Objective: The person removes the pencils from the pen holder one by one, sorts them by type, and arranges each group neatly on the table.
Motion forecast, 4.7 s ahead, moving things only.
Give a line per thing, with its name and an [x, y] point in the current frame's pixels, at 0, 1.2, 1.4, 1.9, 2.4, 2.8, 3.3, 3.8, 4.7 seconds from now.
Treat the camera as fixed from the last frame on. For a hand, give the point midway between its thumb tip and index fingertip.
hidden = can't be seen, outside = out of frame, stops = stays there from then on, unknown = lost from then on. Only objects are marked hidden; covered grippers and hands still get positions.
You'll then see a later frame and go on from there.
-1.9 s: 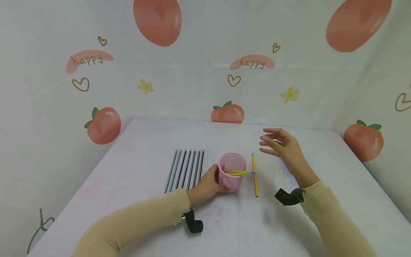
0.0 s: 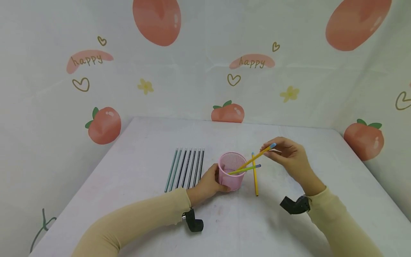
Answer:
yellow pencil with blue eraser: [256, 158] [264, 167] [262, 171] [262, 175] stops
right hand: [265, 152] [262, 145] [259, 150] [257, 156] [256, 157] [256, 157] [256, 157] [260, 139] [252, 158]

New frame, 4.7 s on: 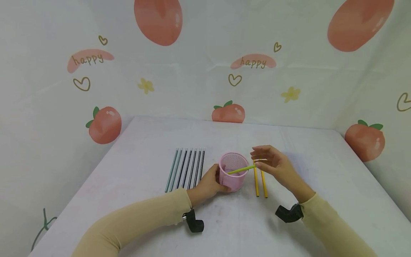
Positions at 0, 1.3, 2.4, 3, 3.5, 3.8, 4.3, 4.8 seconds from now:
lime green pencil with purple eraser: [245, 169] [252, 161] [277, 144] [270, 171] [269, 175] [269, 175] [269, 175] hidden
right hand: [253, 158] [259, 155] [281, 125] [266, 150] [265, 157] stops

